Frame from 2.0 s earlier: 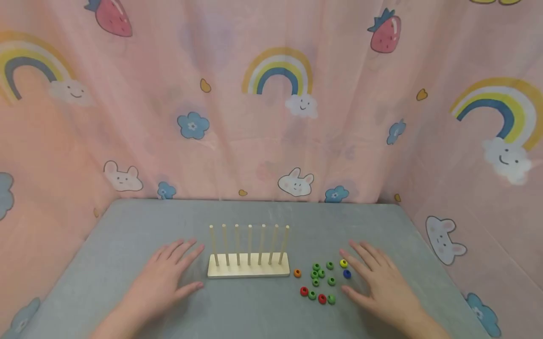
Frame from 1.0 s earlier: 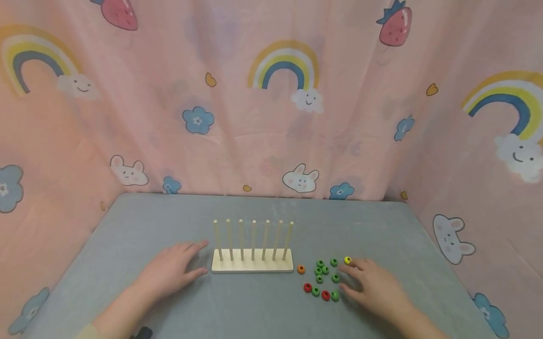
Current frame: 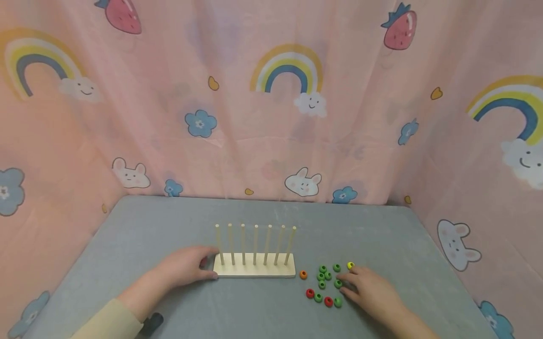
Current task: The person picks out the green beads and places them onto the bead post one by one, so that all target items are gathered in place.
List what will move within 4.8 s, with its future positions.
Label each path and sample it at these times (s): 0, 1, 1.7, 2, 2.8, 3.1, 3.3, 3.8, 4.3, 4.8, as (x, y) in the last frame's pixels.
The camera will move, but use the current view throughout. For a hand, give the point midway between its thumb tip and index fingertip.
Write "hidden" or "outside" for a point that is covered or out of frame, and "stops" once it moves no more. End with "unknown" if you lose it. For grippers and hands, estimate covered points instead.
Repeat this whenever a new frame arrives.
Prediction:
green bead: (339, 283) (339, 272) (325, 255) (316, 237) (296, 228) (294, 229) (293, 231) (290, 250) (287, 262) (286, 264)
right hand: (345, 286) (346, 274) (332, 256) (323, 240) (305, 230) (301, 232) (302, 234) (298, 253) (295, 264) (295, 266)

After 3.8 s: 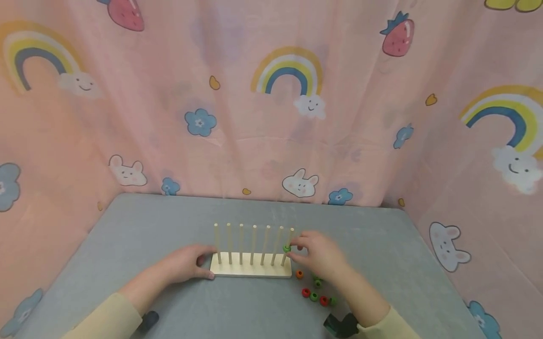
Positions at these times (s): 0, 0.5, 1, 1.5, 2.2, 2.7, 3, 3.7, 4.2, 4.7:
green bead: (287, 250) (284, 262) stops
green bead: (333, 301) (333, 301) (333, 301) (333, 301) (333, 301) (333, 302) (334, 301) (331, 283) (317, 261) (303, 236)
right hand: (295, 252) (291, 264) (291, 266) (303, 265) (337, 291) (338, 306) (338, 305) (337, 285) (323, 262) (310, 238)

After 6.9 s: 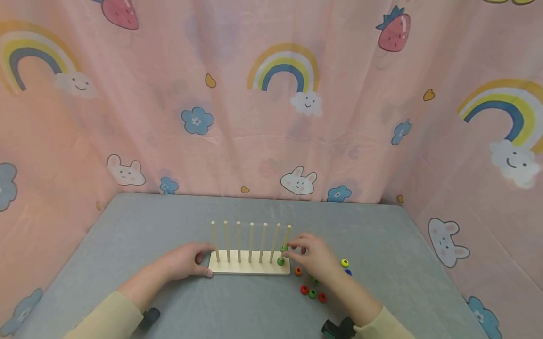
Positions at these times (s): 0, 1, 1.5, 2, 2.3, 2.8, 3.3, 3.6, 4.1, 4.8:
green bead: (331, 264) (331, 264) (331, 264) (331, 264) (331, 264) (331, 263) (332, 260) (330, 252) (315, 239) (299, 227)
right hand: (291, 251) (291, 258) (314, 254) (341, 260) (338, 263) (337, 266) (338, 261) (336, 253) (321, 240) (305, 228)

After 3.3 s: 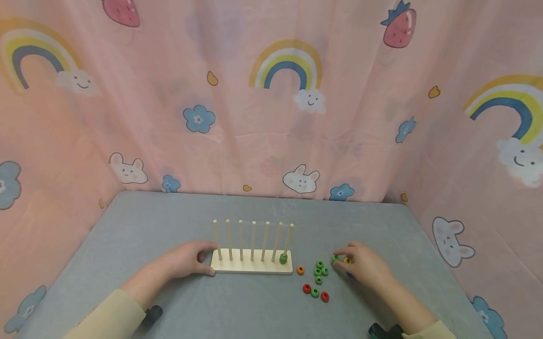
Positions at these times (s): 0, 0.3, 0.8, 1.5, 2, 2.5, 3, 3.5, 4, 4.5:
green bead: (335, 259) (332, 251) (317, 238) (301, 226) (293, 223) (291, 226) (289, 236) (285, 252) stops
right hand: (341, 260) (338, 252) (324, 239) (307, 227) (300, 225) (298, 226) (296, 239) (291, 254) (291, 255) (307, 252)

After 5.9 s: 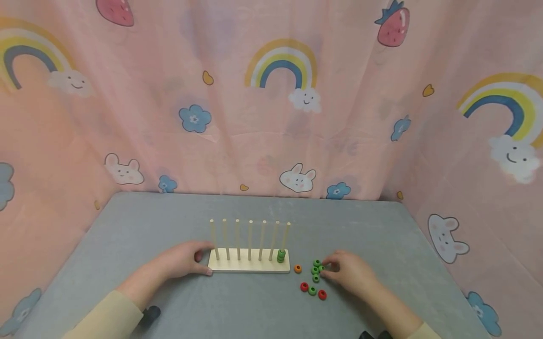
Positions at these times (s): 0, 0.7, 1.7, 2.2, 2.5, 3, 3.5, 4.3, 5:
green bead: (322, 268) (322, 264) (307, 232) (295, 223) (292, 222) (289, 223) (288, 226) (283, 248) (283, 249)
right hand: (328, 271) (329, 266) (313, 234) (302, 225) (300, 224) (296, 224) (294, 228) (290, 250) (296, 249)

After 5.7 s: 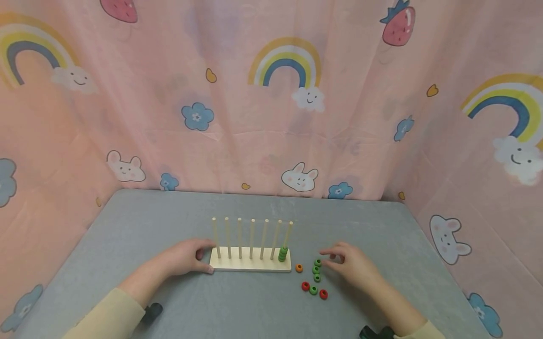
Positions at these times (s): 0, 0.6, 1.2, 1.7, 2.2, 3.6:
green bead: (318, 262) (318, 262) (319, 261) (320, 256) (320, 251) (298, 223)
right hand: (327, 258) (325, 262) (325, 261) (326, 256) (327, 252) (304, 225)

